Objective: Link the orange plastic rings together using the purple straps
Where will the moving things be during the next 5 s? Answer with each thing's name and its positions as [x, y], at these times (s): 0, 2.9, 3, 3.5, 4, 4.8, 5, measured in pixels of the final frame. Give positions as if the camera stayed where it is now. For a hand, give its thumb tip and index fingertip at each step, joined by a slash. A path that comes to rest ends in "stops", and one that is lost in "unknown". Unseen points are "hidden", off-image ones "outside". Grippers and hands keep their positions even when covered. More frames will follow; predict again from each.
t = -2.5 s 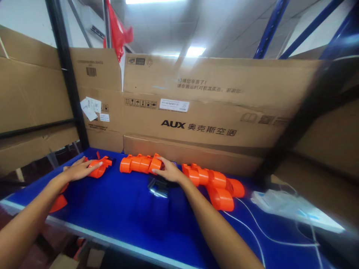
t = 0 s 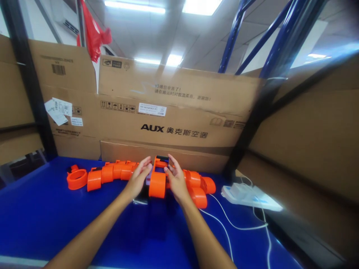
orange tape dispenser ring with black tip: [158, 183] hidden [138, 196] [147, 207] [142, 209] [147, 205] [146, 206]
right hand: [166, 165]/[169, 153] [152, 175]/[149, 171] [157, 172]/[156, 164] [157, 179]/[157, 169] [157, 180]/[155, 170] [158, 184]/[154, 171] [159, 184]/[154, 173]

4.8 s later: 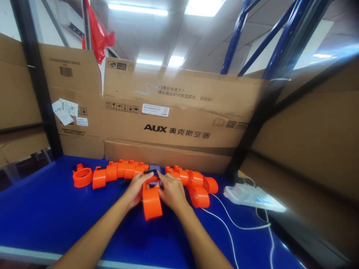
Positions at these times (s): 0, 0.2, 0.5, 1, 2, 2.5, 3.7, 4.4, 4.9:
orange tape dispenser ring with black tip: [152, 201] [151, 203] [151, 203] [149, 209] [147, 211] [140, 206] hidden [150, 205] [125, 185]
small metal blade: hidden hidden hidden hidden hidden hidden hidden [156, 170] [150, 187]
left hand: [154, 173]/[154, 173] [154, 174]/[154, 175] [155, 174]/[153, 175] [153, 174]/[154, 176] [153, 173]/[155, 176] [146, 166]/[151, 170] unknown
right hand: [161, 183]/[156, 170] [162, 183]/[157, 172] [161, 185]/[157, 174] [159, 182]/[157, 175] [165, 180]/[160, 170] [161, 179]/[156, 171] [153, 180]/[149, 177] [161, 170]/[160, 171] [155, 184]/[154, 187]

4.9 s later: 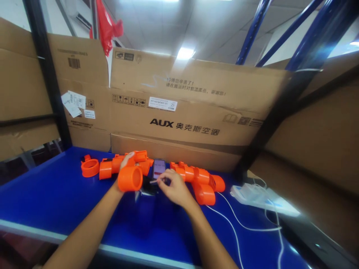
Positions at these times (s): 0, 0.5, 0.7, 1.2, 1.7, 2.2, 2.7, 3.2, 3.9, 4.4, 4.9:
orange tape dispenser ring with black tip: [130, 178] [144, 184] [150, 187] [164, 166] [155, 171] [120, 190] [102, 189] stops
orange tape dispenser ring: [105, 170] [105, 170] [105, 170] [105, 170] [105, 170] [97, 161] [125, 155] [155, 191] [167, 192] [166, 194] [163, 195]
orange tape dispenser ring with blue tip: [90, 167] [90, 167] [90, 167] [90, 167] [92, 173] [85, 167] [111, 165] [127, 207] [118, 196] stops
right hand: [160, 179]/[159, 181] [152, 190]/[153, 168] [147, 203]/[148, 172] [160, 176]/[168, 156] [154, 182]/[159, 159] [124, 207]/[120, 176] [131, 175]/[126, 171] [156, 160]/[154, 162] [168, 156]/[166, 157] [177, 165]/[173, 173] [170, 172]/[171, 176]

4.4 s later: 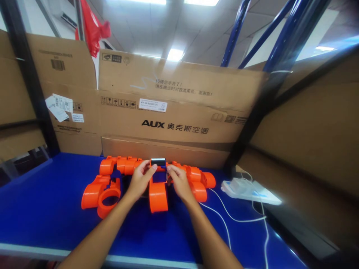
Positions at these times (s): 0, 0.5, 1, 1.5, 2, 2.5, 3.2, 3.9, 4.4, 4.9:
orange tape dispenser ring: [158, 196] [155, 197] [154, 197] [154, 197] [138, 185] [140, 185] [152, 202] [151, 201] [150, 202] [141, 208]
left hand: [156, 165]/[157, 161] [154, 166]/[154, 161] [154, 166]/[156, 161] [153, 165]/[155, 160] [133, 154]/[146, 158] [135, 155]/[141, 160] [159, 172]/[158, 167] [153, 165]/[152, 171] [154, 166]/[153, 170] [154, 168]/[152, 174]
right hand: [169, 165]/[166, 173] [163, 172]/[164, 176] [163, 175]/[165, 180] [163, 173]/[164, 177] [157, 178]/[156, 165] [150, 186]/[148, 187] [160, 178]/[159, 163] [161, 177]/[157, 164] [161, 177]/[157, 166] [166, 173]/[163, 172]

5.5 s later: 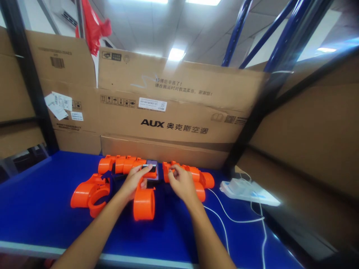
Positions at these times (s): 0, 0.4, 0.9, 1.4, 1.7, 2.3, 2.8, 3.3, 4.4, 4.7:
orange tape dispenser ring: [144, 203] [146, 205] [125, 188] [138, 199] [146, 206] [147, 200] [114, 179] [129, 184] [142, 181] [134, 185]
orange tape dispenser ring with blue tip: [99, 200] [99, 200] [99, 200] [99, 200] [99, 200] [99, 200] [99, 200] [99, 200] [105, 199] [94, 182]
left hand: [151, 165]/[149, 170] [151, 163]/[153, 168] [127, 150]/[131, 161] unknown
right hand: [170, 172]/[167, 169] [157, 177]/[152, 168] [158, 178]/[156, 174] [155, 173]/[152, 166] [155, 168]/[154, 166] [160, 166]/[161, 165] [160, 168]/[159, 169] [148, 176]/[143, 172] [142, 183]/[144, 169] [134, 184]/[134, 172]

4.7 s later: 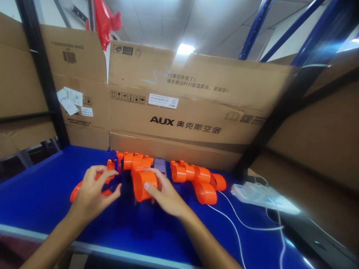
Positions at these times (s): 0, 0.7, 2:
orange tape dispenser ring: [144, 185] [101, 202] [98, 198]
orange tape dispenser ring with blue tip: [105, 180] [111, 164] [145, 195]
left hand: [116, 184]/[117, 173] [120, 170]/[122, 160] [147, 164]/[145, 162]
right hand: [144, 183]/[143, 171] [115, 187]/[118, 174] [153, 174]/[150, 177]

